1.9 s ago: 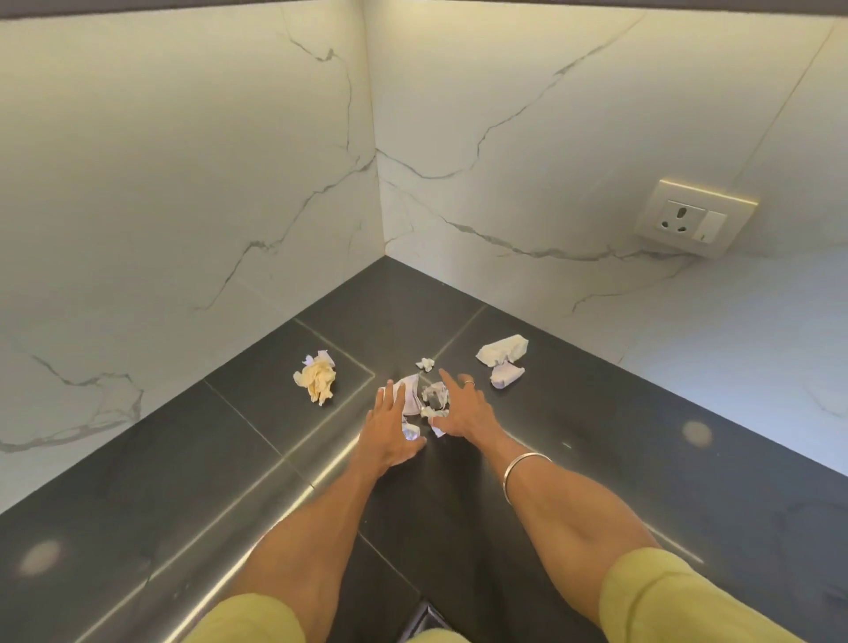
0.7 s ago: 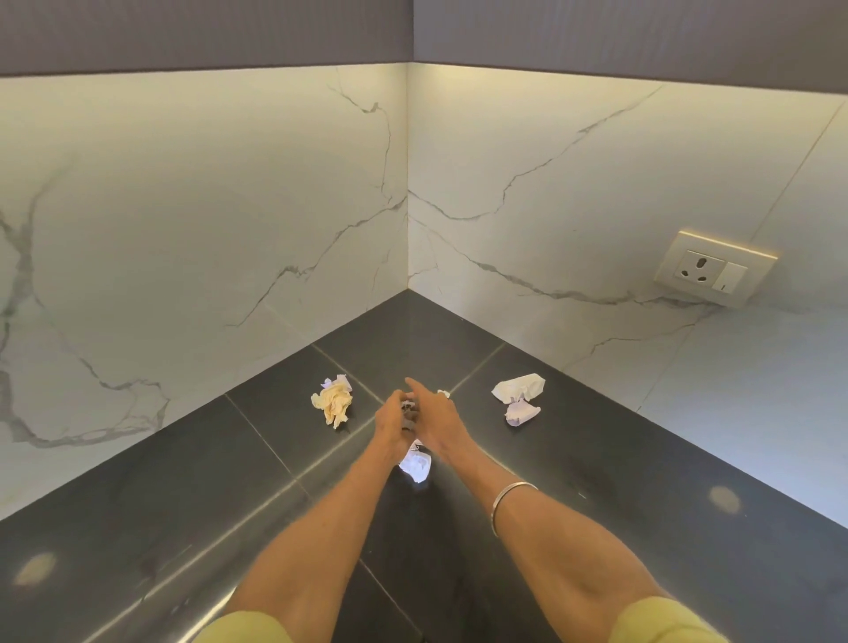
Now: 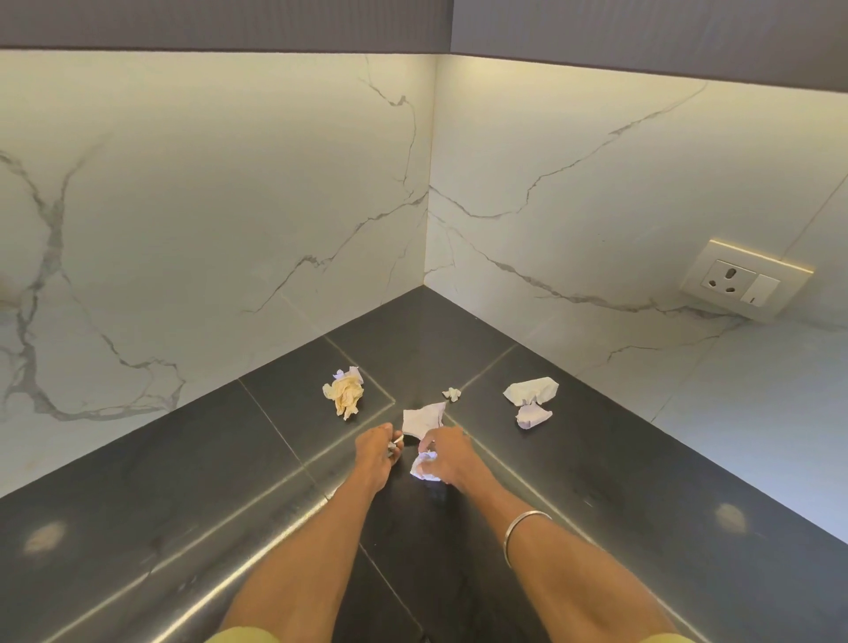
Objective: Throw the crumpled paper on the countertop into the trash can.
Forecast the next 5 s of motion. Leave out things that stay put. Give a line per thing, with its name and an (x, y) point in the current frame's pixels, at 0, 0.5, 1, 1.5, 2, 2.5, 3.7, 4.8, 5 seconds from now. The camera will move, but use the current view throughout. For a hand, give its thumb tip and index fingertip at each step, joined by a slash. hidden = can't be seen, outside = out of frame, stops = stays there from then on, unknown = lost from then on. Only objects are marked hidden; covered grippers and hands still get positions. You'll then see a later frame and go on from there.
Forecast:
bluish-white crumpled paper: (425, 465) (400, 444) (385, 449) (383, 450) (395, 449) (400, 456) (416, 426) (477, 422) (474, 426)
pale pink crumpled paper: (423, 420) (423, 420) (423, 420) (413, 423) (428, 438) (408, 429) (425, 404) hidden hidden
small white paper scrap: (452, 394) (452, 394) (452, 394) (452, 394) (452, 394) (452, 394) (436, 402) hidden hidden
left hand: (391, 438)/(396, 431) (384, 412)/(408, 424) (389, 426)/(397, 430) (386, 430)/(390, 434) (398, 430)/(404, 435) (412, 415)/(432, 431) (428, 388)/(437, 406) (494, 409)/(488, 407) (492, 410)/(487, 410)
right hand: (425, 474)/(421, 461) (398, 451)/(396, 438) (379, 433)/(383, 432) (417, 443)/(421, 413) (430, 446)/(441, 445) (422, 434)/(414, 434) (444, 406)/(433, 404) (515, 426)/(520, 386) (526, 426)/(526, 395)

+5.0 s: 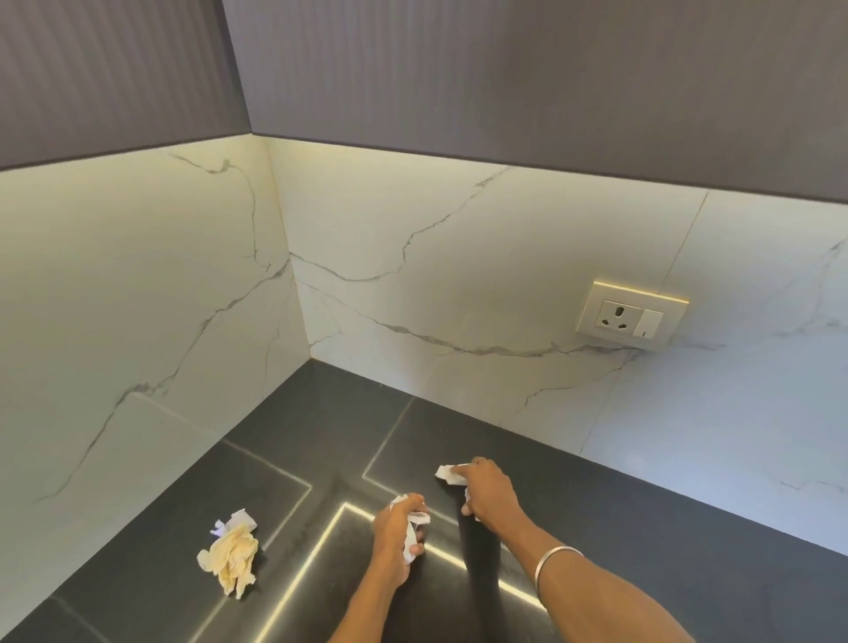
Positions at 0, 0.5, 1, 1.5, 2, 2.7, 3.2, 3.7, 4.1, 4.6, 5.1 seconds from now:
bluish-white crumpled paper: (411, 544) (413, 562) (399, 589) outside outside outside outside outside outside outside outside
pair of white crumpled papers: (454, 477) (467, 499) (399, 524) (285, 629) outside (184, 641) (185, 633) (201, 640) outside outside outside
yellow crumpled paper: (231, 555) (231, 555) (231, 555) (231, 555) (231, 555) (227, 556) (229, 562) (249, 584) (275, 587) (333, 614) outside
left hand: (426, 512)/(421, 511) (430, 535)/(422, 531) (386, 547)/(406, 542) (283, 640)/(303, 616) outside (172, 638)/(168, 637) (177, 635)/(166, 626) outside/(188, 634) outside/(262, 630) outside outside
right hand: (466, 509)/(457, 468) (462, 508)/(477, 505) (394, 532)/(411, 544) (301, 607)/outside outside (223, 597)/(225, 519) (231, 578)/(221, 538) (271, 588)/(260, 600) (285, 630)/(281, 615) (341, 602)/outside outside

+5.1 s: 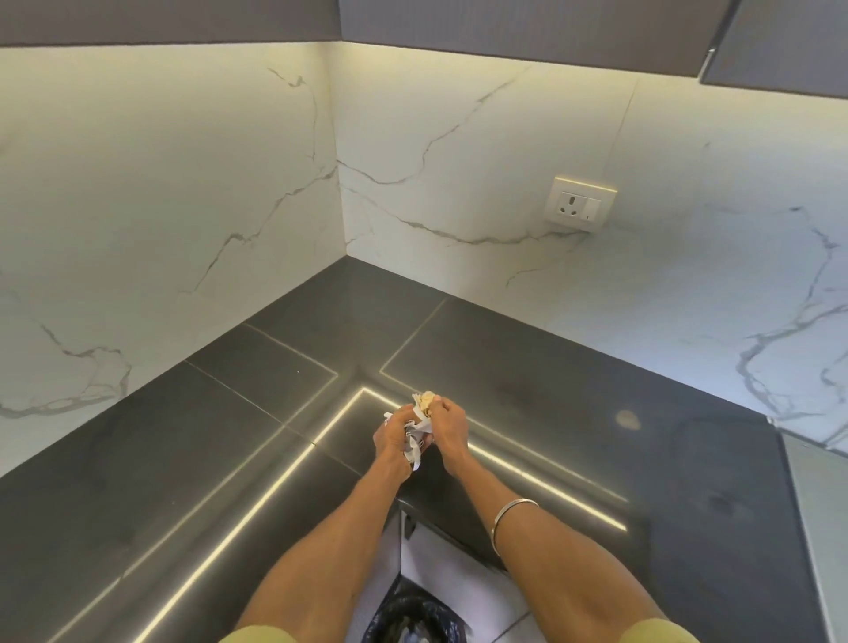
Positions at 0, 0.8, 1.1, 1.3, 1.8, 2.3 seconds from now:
bluish-white crumpled paper: (412, 451) (446, 575) outside outside outside hidden
pair of white crumpled papers: (419, 426) (452, 538) (441, 605) (436, 634) outside hidden
yellow crumpled paper: (425, 402) (459, 514) (446, 576) (443, 606) (433, 642) (428, 632)
left hand: (423, 414)/(421, 415) (451, 533)/(442, 525) (436, 594)/(433, 581) (438, 620)/(429, 614) outside (386, 640)/outside
right hand: (435, 406)/(421, 412) (472, 522)/(454, 521) (453, 581)/(441, 584) (441, 607)/(434, 617) outside outside

